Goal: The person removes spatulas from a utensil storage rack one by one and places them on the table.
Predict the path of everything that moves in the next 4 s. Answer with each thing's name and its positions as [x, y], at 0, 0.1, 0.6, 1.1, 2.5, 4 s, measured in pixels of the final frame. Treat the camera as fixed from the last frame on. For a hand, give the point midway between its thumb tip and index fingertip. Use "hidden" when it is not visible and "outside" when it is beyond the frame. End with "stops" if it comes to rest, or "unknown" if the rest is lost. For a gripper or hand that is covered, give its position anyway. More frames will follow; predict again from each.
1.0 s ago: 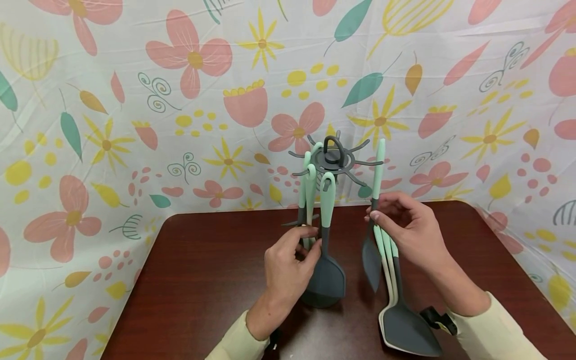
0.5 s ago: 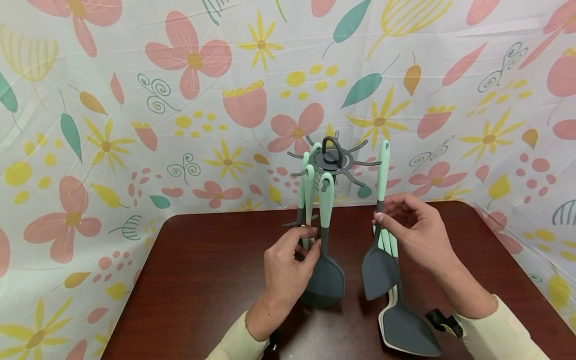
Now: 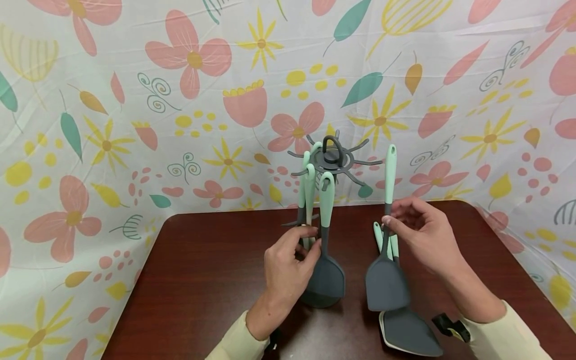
gray spatula with mint handle: [386, 230] [388, 231] [395, 241] [399, 250] [406, 273] [406, 281]
right hand: [395, 215] [397, 216] [404, 222] [408, 228] [413, 246] [415, 256]

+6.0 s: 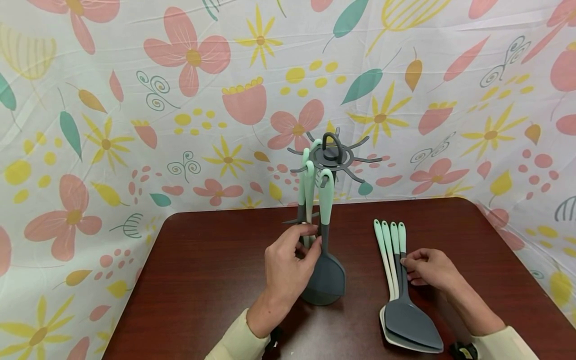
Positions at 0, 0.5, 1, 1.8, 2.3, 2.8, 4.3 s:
right hand: [414, 261] [414, 260] [419, 254] [407, 240] [404, 237] [397, 232] [360, 216]

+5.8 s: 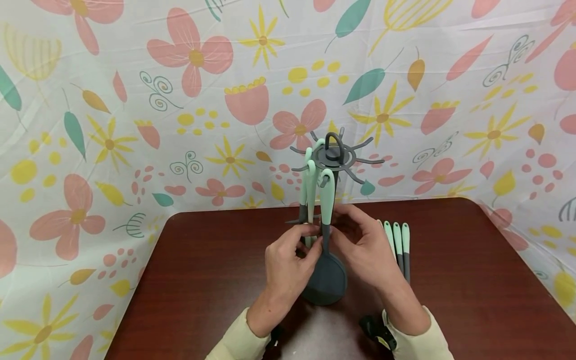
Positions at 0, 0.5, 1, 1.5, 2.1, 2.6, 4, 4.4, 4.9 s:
left hand: [331, 234] [328, 237] [322, 236] [309, 218] [311, 220] [312, 222] [309, 222] [307, 222] [304, 221]

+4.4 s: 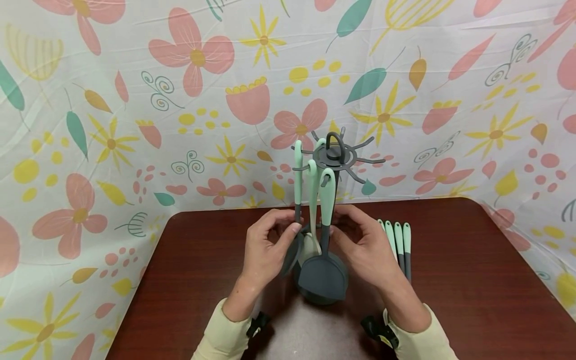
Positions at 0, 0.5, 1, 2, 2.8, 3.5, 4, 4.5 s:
gray spatula with mint handle: [298, 211] [292, 211] [289, 215] [273, 228] [266, 244] [268, 258] [266, 265] [266, 275]
left hand: [308, 221] [305, 221] [300, 224] [284, 233] [277, 242] [278, 252] [277, 258] [276, 266]

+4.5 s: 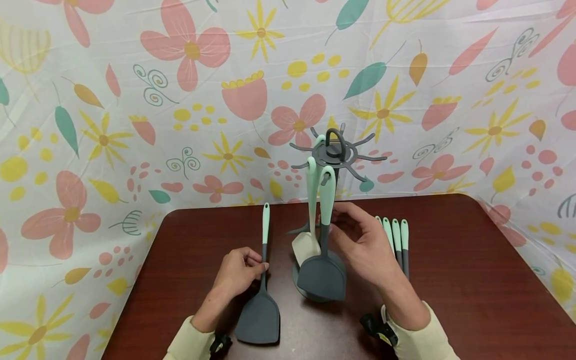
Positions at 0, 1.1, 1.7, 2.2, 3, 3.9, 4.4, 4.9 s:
left hand: [274, 264] [276, 270] [275, 270] [275, 271] [275, 271] [275, 260] [279, 251] [284, 249]

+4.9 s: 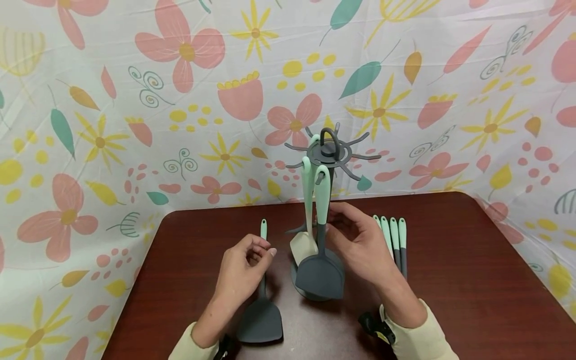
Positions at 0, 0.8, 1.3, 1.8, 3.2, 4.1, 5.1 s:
left hand: [282, 249] [298, 246] [311, 248] [320, 245] [334, 249] stops

